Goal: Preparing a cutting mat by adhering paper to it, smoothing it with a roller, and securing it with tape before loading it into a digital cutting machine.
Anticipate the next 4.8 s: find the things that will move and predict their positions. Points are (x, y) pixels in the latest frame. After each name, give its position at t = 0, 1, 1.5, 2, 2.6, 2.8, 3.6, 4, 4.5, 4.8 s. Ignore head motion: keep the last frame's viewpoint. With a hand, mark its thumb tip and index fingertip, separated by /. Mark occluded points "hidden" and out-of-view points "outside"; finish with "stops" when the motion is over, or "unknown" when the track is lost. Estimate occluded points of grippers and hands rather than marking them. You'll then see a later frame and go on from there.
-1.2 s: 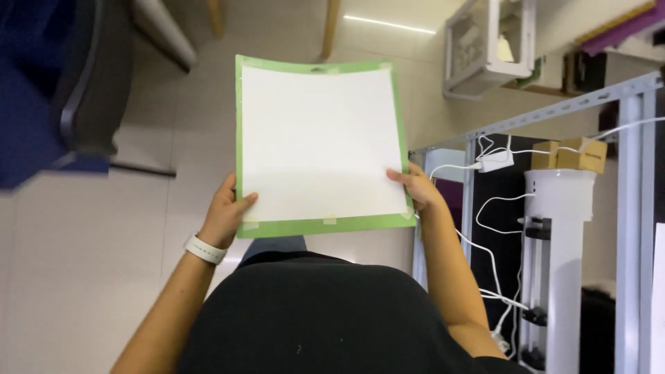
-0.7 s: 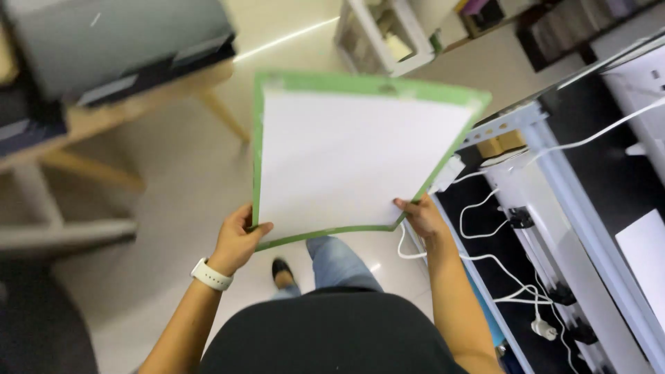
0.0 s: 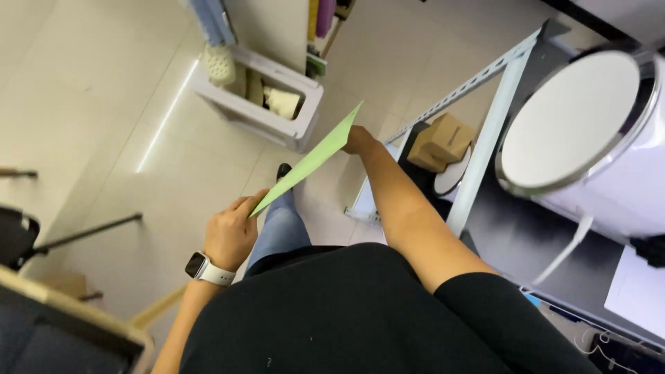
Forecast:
green cutting mat with white paper: (310, 162) outside outside outside outside outside outside outside outside outside
left hand: (254, 210)/(269, 193) outside outside outside outside outside outside outside outside outside
right hand: (341, 146)/(342, 137) (447, 76)/(446, 85) (469, 58)/(465, 65) (550, 43)/(544, 50) outside outside outside outside outside outside

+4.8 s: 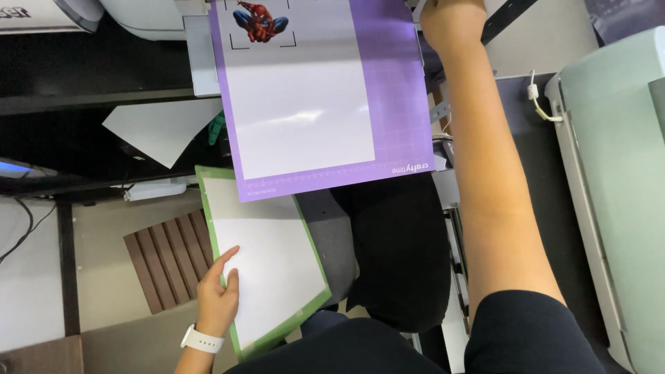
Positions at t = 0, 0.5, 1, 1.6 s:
green cutting mat with white paper: (264, 255) (264, 256) (214, 285) (148, 297)
purple cutting mat with Spider-Man print: (320, 83) (320, 83) (342, 144) (310, 250)
left hand: (233, 273)/(237, 250) (232, 282)/(234, 257) (196, 316)/(196, 283) outside/(89, 350)
right hand: (417, 10)/(415, 2) (442, 76)/(456, 52) (410, 172)/(411, 154) (347, 251)/(356, 230)

